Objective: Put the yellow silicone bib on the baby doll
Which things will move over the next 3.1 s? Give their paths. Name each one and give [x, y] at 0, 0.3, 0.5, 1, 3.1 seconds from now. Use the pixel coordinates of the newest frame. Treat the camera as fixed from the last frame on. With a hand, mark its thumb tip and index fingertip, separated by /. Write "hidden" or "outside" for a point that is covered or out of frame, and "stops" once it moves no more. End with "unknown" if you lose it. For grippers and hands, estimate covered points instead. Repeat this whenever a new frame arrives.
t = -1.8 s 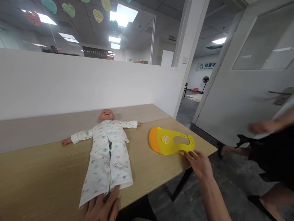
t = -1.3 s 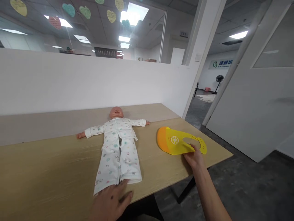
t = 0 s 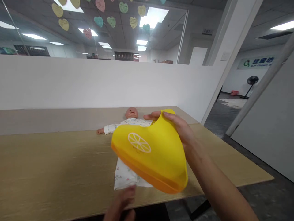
yellow silicone bib: [149, 150] [139, 162] [141, 154] [135, 144] [135, 130]
baby doll in white pajamas: [132, 123] [132, 123] [132, 123] [132, 123] [135, 140]
right hand: [162, 113]/[152, 115] [160, 115]/[149, 116] [158, 111]/[148, 110] [150, 110]/[143, 113] [135, 115]/[134, 117]

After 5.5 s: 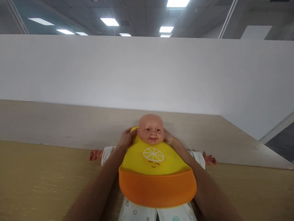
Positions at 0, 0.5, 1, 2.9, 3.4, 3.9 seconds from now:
left hand: [139, 129]/[138, 128] [140, 130]/[139, 132] [139, 131]/[144, 130] [138, 134]/[133, 139] [138, 134]/[136, 135] [140, 132]/[143, 130]

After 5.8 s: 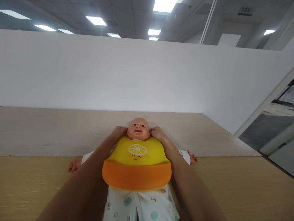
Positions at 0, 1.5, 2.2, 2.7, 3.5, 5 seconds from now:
left hand: [129, 130]/[129, 134] [125, 139]/[125, 137] [126, 129]/[131, 131] [122, 130]/[126, 132] [113, 153]/[116, 151] outside
right hand: [150, 135]/[148, 135] [155, 142]/[153, 135] [153, 128]/[147, 131] [152, 131]/[149, 130] [163, 152]/[164, 145] outside

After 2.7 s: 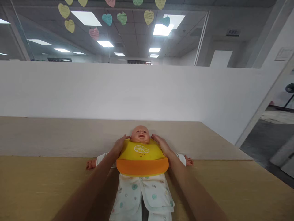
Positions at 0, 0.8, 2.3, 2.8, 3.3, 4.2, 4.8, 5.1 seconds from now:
left hand: [128, 135]/[131, 137] [123, 151]/[125, 151] outside unknown
right hand: [153, 136]/[151, 135] [161, 152]/[162, 147] outside/[181, 208] unknown

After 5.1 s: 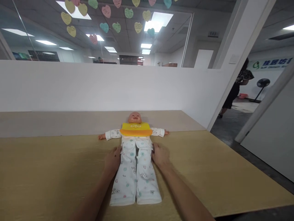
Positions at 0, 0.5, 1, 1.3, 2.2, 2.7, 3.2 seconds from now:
baby doll in white pajamas: [136, 142] [136, 142] [136, 143] [135, 142] [135, 143] [135, 143] [136, 149]
left hand: [119, 153]/[121, 149] [117, 156]/[118, 152] [118, 153]/[119, 154] [117, 153]/[120, 153] [108, 139]/[108, 138] [124, 117]/[126, 120] [126, 119]/[129, 119]
right hand: [153, 151]/[153, 146] [153, 151]/[153, 145] [151, 153]/[152, 146] [148, 152]/[152, 146] [157, 142]/[156, 143] [146, 117]/[144, 120] [145, 118]/[142, 120]

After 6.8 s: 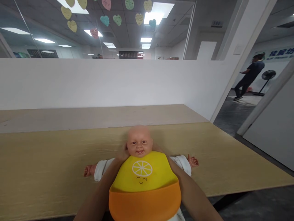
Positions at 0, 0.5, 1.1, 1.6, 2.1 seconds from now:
left hand: [136, 149]/[135, 144] [132, 145]/[135, 141] [129, 147]/[133, 141] [129, 149]/[134, 144] [126, 140]/[125, 137]

